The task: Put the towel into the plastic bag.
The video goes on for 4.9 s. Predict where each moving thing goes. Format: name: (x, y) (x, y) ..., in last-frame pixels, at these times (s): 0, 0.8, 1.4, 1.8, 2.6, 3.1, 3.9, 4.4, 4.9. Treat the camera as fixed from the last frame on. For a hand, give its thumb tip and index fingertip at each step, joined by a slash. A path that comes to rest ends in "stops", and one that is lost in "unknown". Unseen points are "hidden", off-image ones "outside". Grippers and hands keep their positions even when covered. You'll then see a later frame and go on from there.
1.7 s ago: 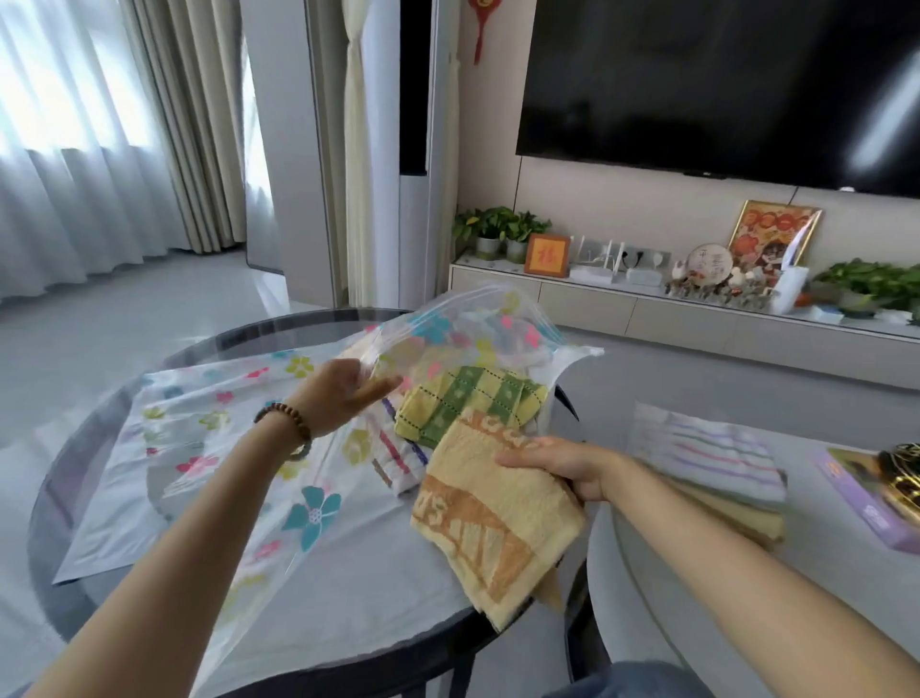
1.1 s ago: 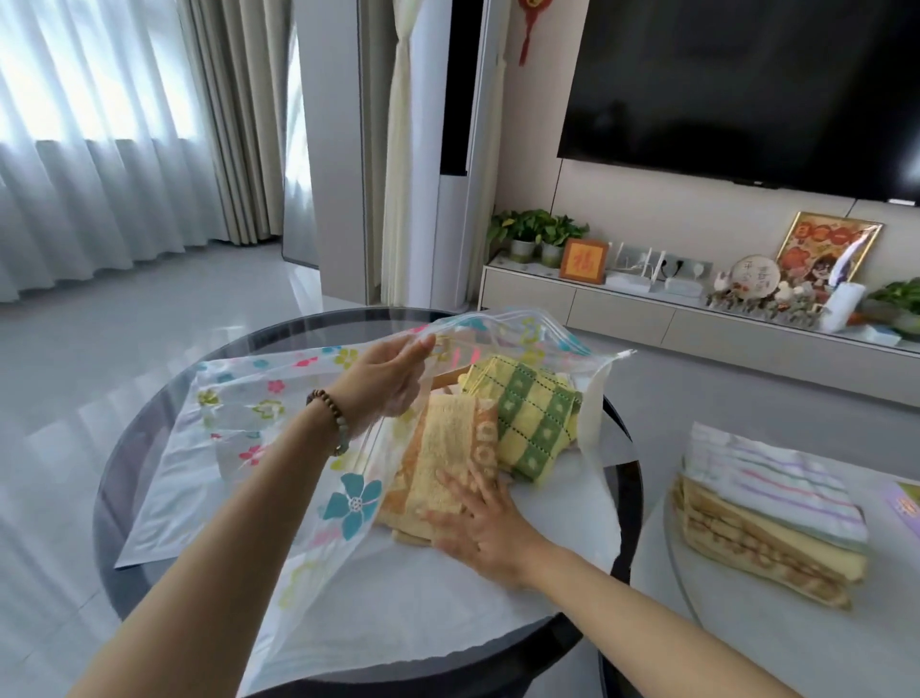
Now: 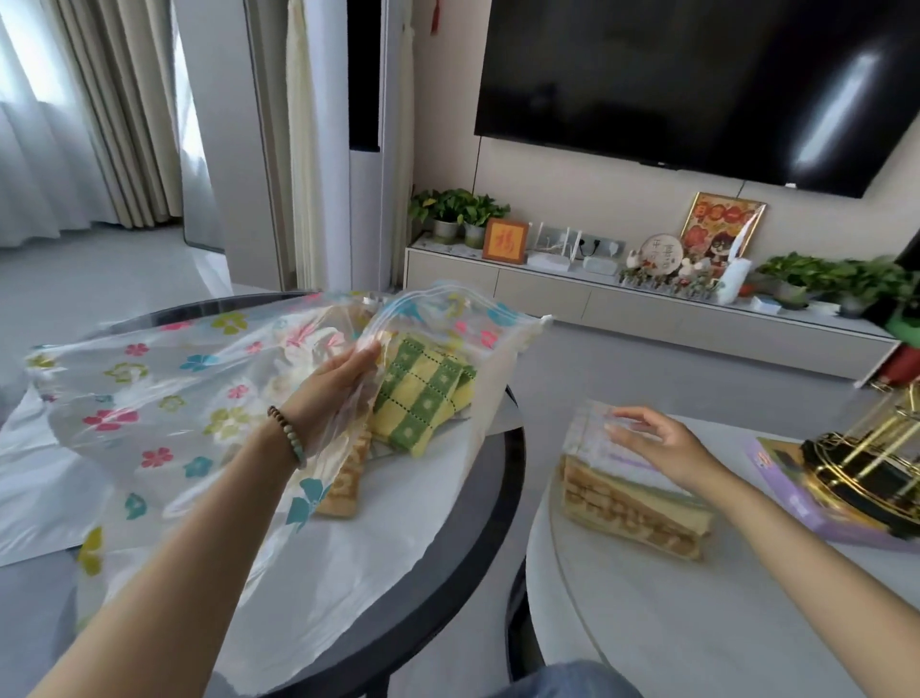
clear floral plastic bag: (273, 439) (306, 434) (256, 449) (203, 445) (187, 435) (224, 437) (313, 419) (284, 419) (238, 429)
white striped towel: (625, 450) (634, 429) (518, 385) (308, 522) (284, 429) (262, 444) stops
yellow towel with orange lettering: (632, 496) (632, 496) (632, 496) (632, 496) (632, 496) (632, 496) (639, 461) (636, 434) (427, 462)
left hand: (379, 344)/(387, 362) (390, 355)/(381, 379) (308, 350)/(333, 362) (236, 315)/(265, 327) (256, 315)/(297, 323) (313, 341)/(349, 348) (407, 360)/(431, 361) (387, 352)/(410, 354) (278, 302)/(317, 313)
right hand: (608, 433)/(603, 421) (628, 439)/(622, 442) (562, 337)/(532, 367) (336, 431)/(319, 459) (271, 484)/(260, 455) (354, 495)/(336, 454) (598, 488)/(612, 455) (626, 403)/(658, 437) (440, 388)/(425, 416)

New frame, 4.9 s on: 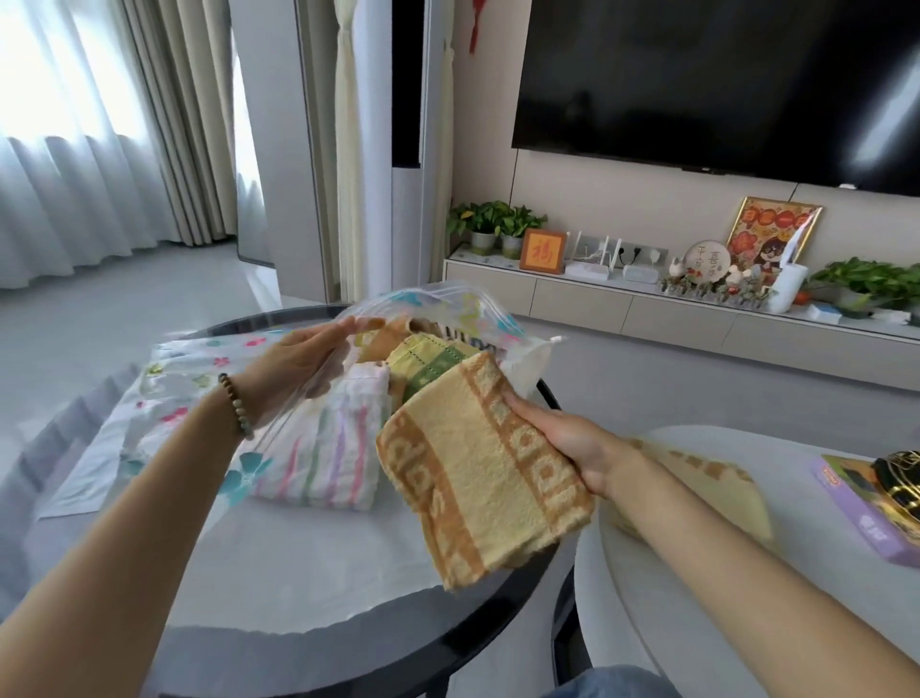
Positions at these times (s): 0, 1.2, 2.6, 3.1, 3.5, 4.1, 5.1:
clear floral plastic bag: (316, 432) (338, 425) (332, 417) (300, 424) (329, 423) (333, 426) (321, 423)
yellow towel with orange lettering: (484, 468) (356, 410) (353, 434) stops
yellow towel with orange lettering: (704, 489) (704, 489) (686, 482) (572, 444) (456, 420) (434, 412) (427, 421)
left hand: (353, 316)/(385, 325) (328, 317)/(363, 325) (443, 354)/(465, 362) (397, 339)/(419, 346) (337, 302)/(365, 316) (341, 337)/(361, 343) (420, 374)/(429, 390)
right hand: (499, 396)/(481, 423) (317, 466)/(312, 432) (667, 466)/(696, 501) (604, 376)/(587, 413) (486, 368)/(473, 400) (369, 443)/(373, 417) (646, 544)/(653, 492)

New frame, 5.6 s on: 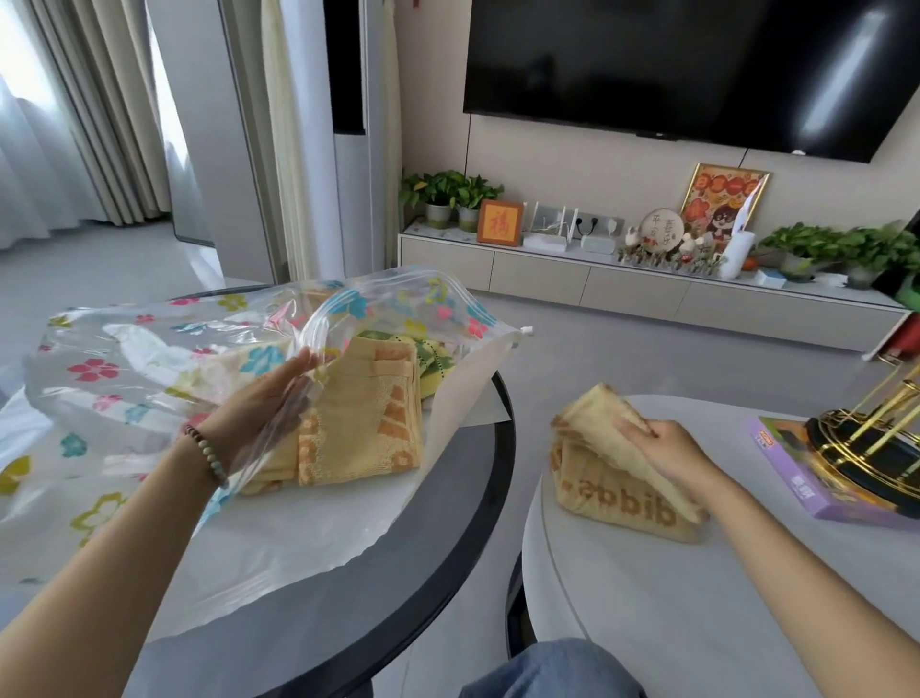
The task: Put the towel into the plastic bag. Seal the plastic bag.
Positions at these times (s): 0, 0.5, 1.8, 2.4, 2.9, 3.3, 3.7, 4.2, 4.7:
clear floral plastic bag: (237, 417) (254, 404) (317, 396) (290, 397) stops
yellow towel with orange lettering: (625, 446) (384, 508) (235, 419) (207, 464) stops
yellow towel with orange lettering: (618, 496) (618, 496) (618, 496) (618, 496) (626, 478) (621, 482) (623, 522) (576, 477) (330, 555)
left hand: (313, 354)/(329, 363) (245, 434)/(243, 428) (143, 362)/(197, 373) (270, 390)/(257, 323) (612, 492)/(584, 466) (587, 472)/(577, 472) (594, 481)/(584, 491) (574, 432)/(570, 361) (273, 402)/(258, 340)
right hand: (611, 418)/(615, 445) (392, 412)/(381, 435) (203, 464)/(218, 459) (375, 517)/(365, 482) (671, 497)/(686, 494) (653, 466)/(654, 481) (648, 511)/(635, 506) (655, 438)/(639, 400) (326, 470)/(305, 474)

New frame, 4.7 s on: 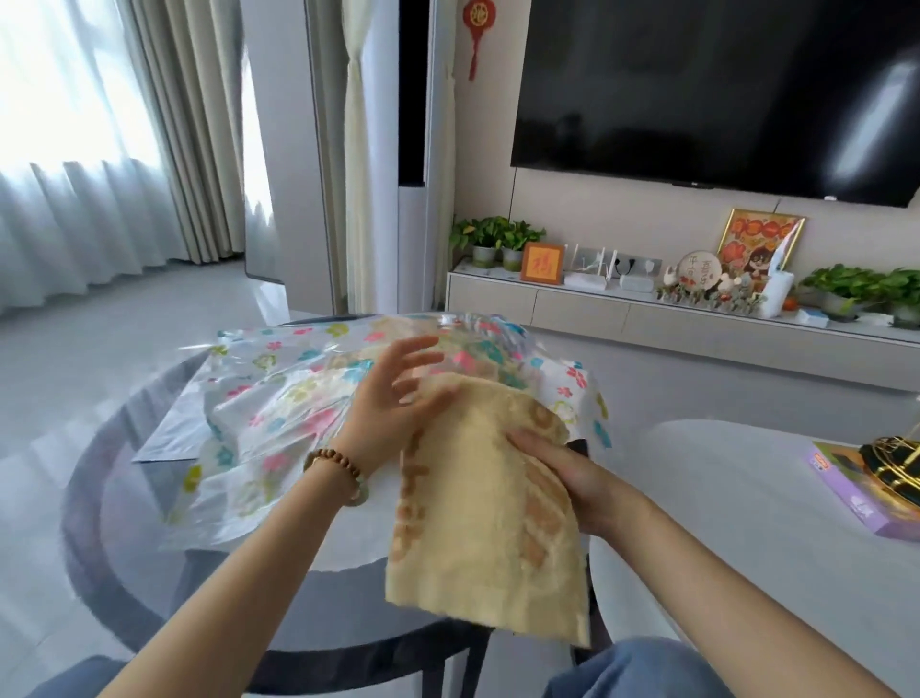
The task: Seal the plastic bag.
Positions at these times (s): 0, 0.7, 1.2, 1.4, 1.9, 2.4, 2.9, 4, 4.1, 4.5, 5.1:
clear floral plastic bag: (381, 403) (402, 400) (399, 408) (399, 412) (380, 399) (369, 403) (358, 412) (327, 407) (332, 405) (341, 405) (367, 411)
yellow towel with orange lettering: (486, 507) (375, 481) (356, 461) (347, 461) (295, 424) (249, 410) stops
left hand: (457, 387)/(440, 344) (318, 385)/(326, 389) (325, 404)/(326, 396) (325, 409)/(327, 398) (278, 408)/(281, 406) (443, 419)/(435, 384) (483, 478)/(466, 447) (465, 459)/(469, 502) (474, 471)/(479, 522) (490, 493)/(497, 523) (519, 507)/(517, 542)
right hand: (505, 432)/(474, 441) (397, 428)/(375, 442) (384, 483)/(424, 440) (347, 519)/(329, 479) (273, 481)/(271, 449) (499, 446)/(509, 456) (517, 457)/(507, 439) (523, 472)/(519, 476) (517, 470)/(511, 475) (497, 481)/(493, 490) (538, 503)/(538, 523)

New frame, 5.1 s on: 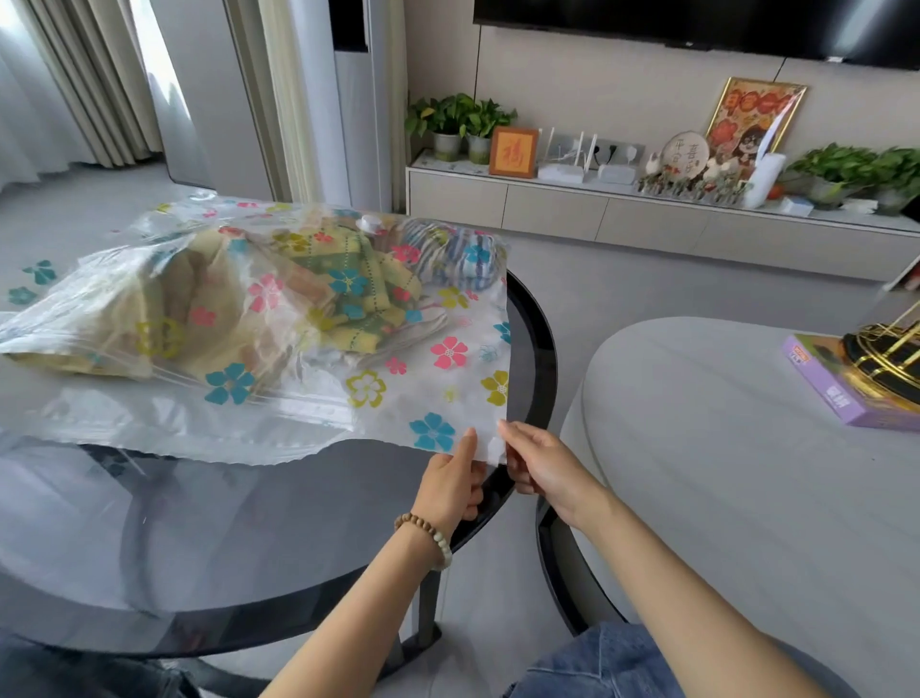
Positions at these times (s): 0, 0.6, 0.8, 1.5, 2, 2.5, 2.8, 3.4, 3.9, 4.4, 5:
clear floral plastic bag: (259, 324) (269, 323) (272, 317) (277, 319) (261, 318) (233, 316) (223, 318) (233, 324) (244, 326) (262, 328) (274, 337)
left hand: (474, 428)/(470, 468) (498, 429)/(513, 451) (488, 424)/(485, 466) (493, 415)/(496, 451) (429, 403)/(425, 449) (382, 403)/(363, 443) (359, 397)/(349, 444) (285, 390)/(280, 437) (260, 398)/(239, 443) (210, 413)/(216, 455) (73, 434)/(123, 454)
right hand: (496, 420)/(496, 443) (495, 416)/(479, 434) (500, 412)/(488, 430) (506, 412)/(483, 422) (469, 416)/(468, 458) (476, 416)/(486, 453) (408, 403)/(405, 431) (441, 396)/(434, 414) (351, 391)/(361, 415) (222, 413)/(233, 445) (207, 427)/(210, 449)

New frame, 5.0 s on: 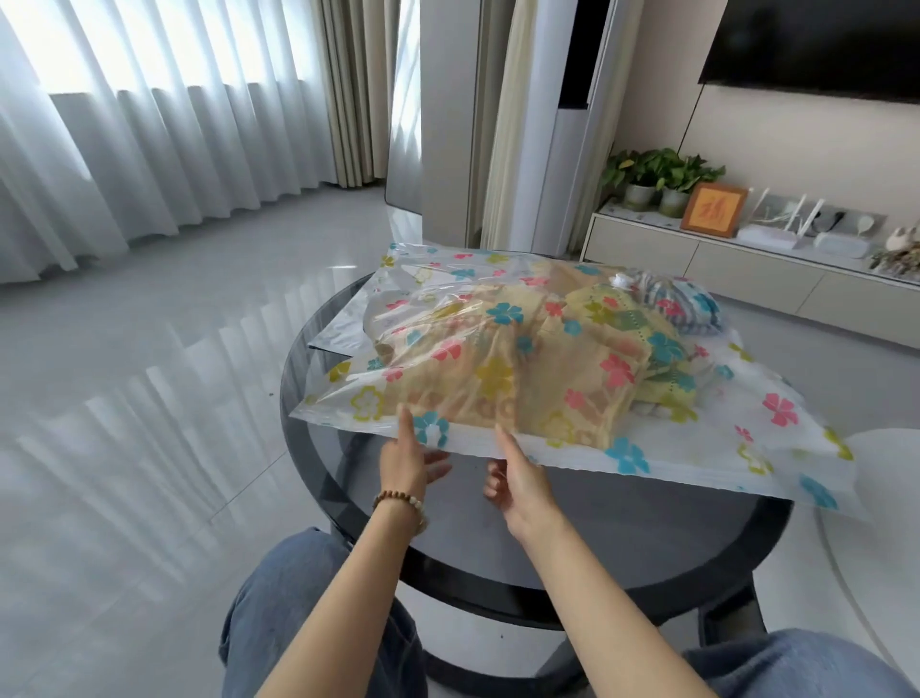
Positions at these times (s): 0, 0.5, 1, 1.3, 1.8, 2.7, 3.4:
clear floral plastic bag: (553, 367) (549, 365) (544, 361) (544, 360) (534, 354) (538, 356) (507, 342)
left hand: (406, 408)/(431, 431) (424, 414)/(434, 436) (409, 411)/(400, 447) (364, 399)/(353, 437) (338, 402)/(329, 431) (446, 376)/(416, 337) (464, 384)/(440, 343)
right hand: (489, 427)/(486, 445) (450, 423)/(440, 440) (449, 417)/(459, 457) (439, 416)/(445, 452) (390, 413)/(403, 439) (491, 372)/(490, 387) (497, 411)/(530, 360)

